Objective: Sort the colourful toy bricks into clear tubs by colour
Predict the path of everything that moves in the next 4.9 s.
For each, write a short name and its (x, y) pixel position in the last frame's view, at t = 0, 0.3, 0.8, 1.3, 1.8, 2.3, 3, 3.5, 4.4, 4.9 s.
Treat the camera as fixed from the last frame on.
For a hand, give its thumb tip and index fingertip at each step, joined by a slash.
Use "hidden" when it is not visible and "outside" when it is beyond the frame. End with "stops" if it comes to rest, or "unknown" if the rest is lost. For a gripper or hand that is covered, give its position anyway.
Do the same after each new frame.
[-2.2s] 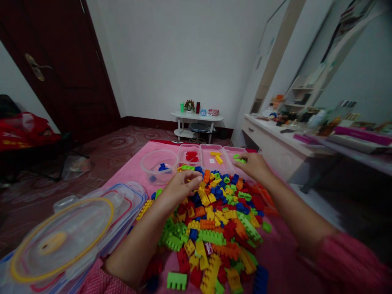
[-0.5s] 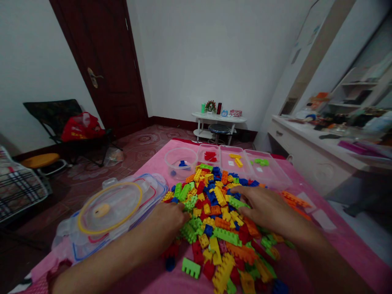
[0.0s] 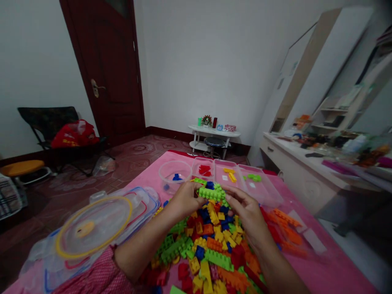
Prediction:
bunch of green bricks: (213, 194) (217, 199) (261, 172) (259, 187) stops
light green brick: (200, 181) (200, 181) (200, 181) (199, 182) (224, 173) (225, 181) stops
bunch of orange bricks: hidden hidden hidden hidden hidden hidden (220, 201) (249, 196) (280, 213) hidden
orange brick: hidden hidden hidden hidden hidden hidden (217, 244) (217, 244) (215, 242) (230, 218)
left hand: (205, 201)/(206, 203) (207, 204)/(207, 207) (216, 212)/(216, 205) (216, 211)/(213, 208) (216, 210)/(212, 209) (214, 210)/(212, 210) (216, 207)/(217, 213) (222, 207)/(220, 203) (207, 246)/(209, 236) (212, 210)/(216, 206)
right hand: (227, 196)/(223, 187) (217, 203)/(217, 193) (253, 172)/(255, 169) (206, 183)/(203, 182) (226, 178)/(228, 174) (223, 196)/(213, 193) (226, 202)/(224, 200) (242, 201)/(243, 200) (226, 247)/(215, 236) (230, 226)/(224, 214)

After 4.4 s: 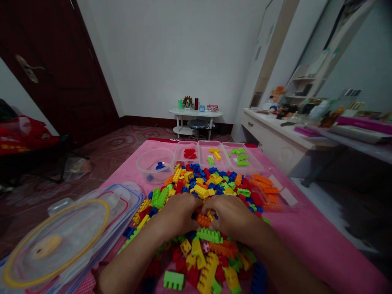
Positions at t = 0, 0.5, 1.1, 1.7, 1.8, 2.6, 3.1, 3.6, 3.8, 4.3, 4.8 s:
orange brick: (204, 220) (216, 196) hidden hidden hidden hidden hidden hidden hidden hidden hidden
bunch of red bricks: hidden hidden hidden hidden hidden (192, 180) (181, 149) (187, 161) stops
left hand: (197, 226)/(198, 216) (199, 191)/(203, 186) (188, 193)/(193, 179) (182, 170)/(174, 183) (182, 169)/(173, 182) (192, 174)/(192, 175) (194, 147)/(189, 154) (194, 159)/(192, 154) (190, 163)/(189, 164) (190, 167)/(190, 170) (188, 183)/(195, 177)
right hand: (215, 222)/(204, 215) (217, 203)/(211, 193) (238, 182)/(231, 177) (212, 175)/(207, 171) (207, 174)/(204, 170) (199, 187)/(200, 184) (213, 173)/(211, 176) (216, 171)/(214, 174) (216, 172)/(214, 175) (215, 173)/(213, 176) (202, 186)/(199, 189)

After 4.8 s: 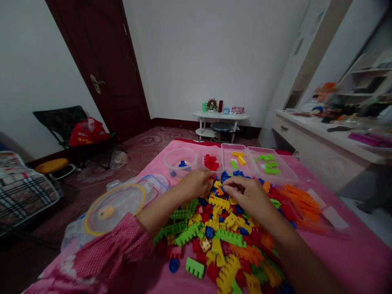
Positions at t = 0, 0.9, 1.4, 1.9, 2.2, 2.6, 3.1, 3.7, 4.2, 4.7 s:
long green brick: hidden hidden hidden (206, 206) (206, 206) (211, 197) (224, 179) (260, 162) hidden hidden
small green brick: hidden hidden hidden hidden (195, 182) (196, 182) (223, 171) (259, 160) hidden hidden
left hand: (212, 182)/(218, 178) (187, 235)/(180, 209) (218, 213)/(227, 197) (205, 181)/(210, 178) (193, 190)/(196, 180) (196, 187)/(197, 182) (224, 183)/(219, 170) (234, 204)/(233, 189) stops
right hand: (226, 187)/(222, 189) (224, 190)/(219, 191) (235, 196)/(230, 196) (221, 212)/(218, 203) (220, 208)/(219, 203) (214, 202)/(215, 200) (225, 182)/(228, 182) (256, 153)/(257, 150) (232, 158)/(234, 156) (234, 161)/(230, 161)

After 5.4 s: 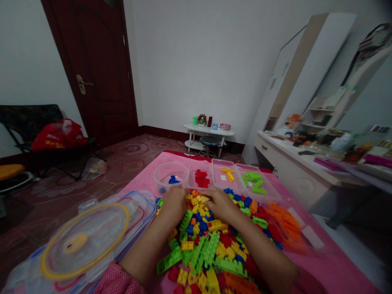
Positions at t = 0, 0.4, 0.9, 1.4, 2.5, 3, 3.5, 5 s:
small yellow brick: hidden (202, 193) (211, 189) (229, 186) (227, 177) (227, 177) (227, 177) hidden
yellow brick: hidden hidden (219, 195) (222, 192) (228, 180) (228, 180) (228, 180) hidden
small blue brick: hidden hidden hidden hidden hidden (196, 201) (193, 198) (190, 186)
left hand: (182, 199)/(188, 196) (195, 193)/(200, 192) (211, 192)/(206, 191) (207, 199)/(211, 196) (179, 226)/(180, 219) (199, 208)/(200, 204) (202, 187)/(203, 195) (196, 180)/(198, 178)
right hand: (208, 202)/(199, 194) (211, 206)/(207, 203) (223, 197)/(219, 189) (224, 187)/(224, 184) (216, 221)/(207, 212) (219, 217)/(214, 215) (211, 223)/(206, 218) (226, 201)/(222, 198)

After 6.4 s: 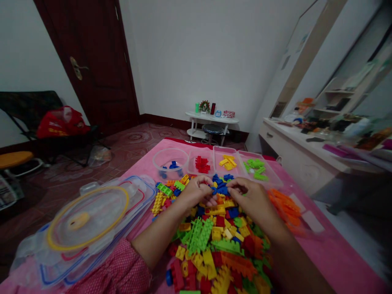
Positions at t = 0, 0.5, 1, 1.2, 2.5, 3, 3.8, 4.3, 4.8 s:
small blue brick: hidden (188, 174) (170, 167) hidden hidden hidden hidden hidden hidden
long blue brick: hidden hidden outside outside (219, 190) (185, 153) (171, 165) stops
bunch of green bricks: hidden hidden hidden hidden hidden hidden (203, 227) (212, 202) (237, 183)
left hand: (215, 191)/(214, 186) (195, 164)/(197, 164) (229, 202)/(234, 195) outside (211, 175)/(226, 187) (189, 152)/(190, 147) (180, 203)/(180, 203) (211, 195)/(208, 199) (182, 184)/(185, 180)
right hand: (231, 189)/(227, 191) (232, 184)/(227, 184) (254, 183)/(249, 183) (268, 176)/(263, 177) (232, 190)/(227, 182) (234, 185)/(229, 182) (211, 228)/(203, 220) (210, 210)/(207, 203) unknown

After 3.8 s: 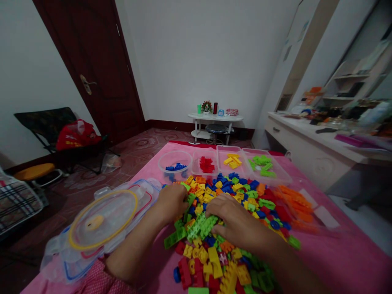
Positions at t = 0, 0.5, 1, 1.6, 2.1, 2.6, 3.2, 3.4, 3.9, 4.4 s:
bunch of green bricks: (207, 225) (212, 199) (238, 180) (259, 164) (259, 164) (259, 164) hidden hidden hidden hidden
small green brick: hidden hidden hidden (183, 183) (201, 183) (227, 187) (258, 162) (260, 164) stops
green brick: hidden hidden (198, 227) (210, 208) (220, 190) (232, 189) (260, 164) stops
left hand: (185, 203)/(185, 203) (214, 193)/(212, 197) (186, 185)/(189, 180) (186, 187)/(186, 182) (202, 182)/(204, 183) (211, 191)/(214, 192) (210, 196)/(214, 192) (211, 198)/(209, 183) (212, 210)/(215, 202) (210, 198)/(210, 195)
right hand: (216, 226)/(208, 218) (213, 208)/(210, 201) unknown

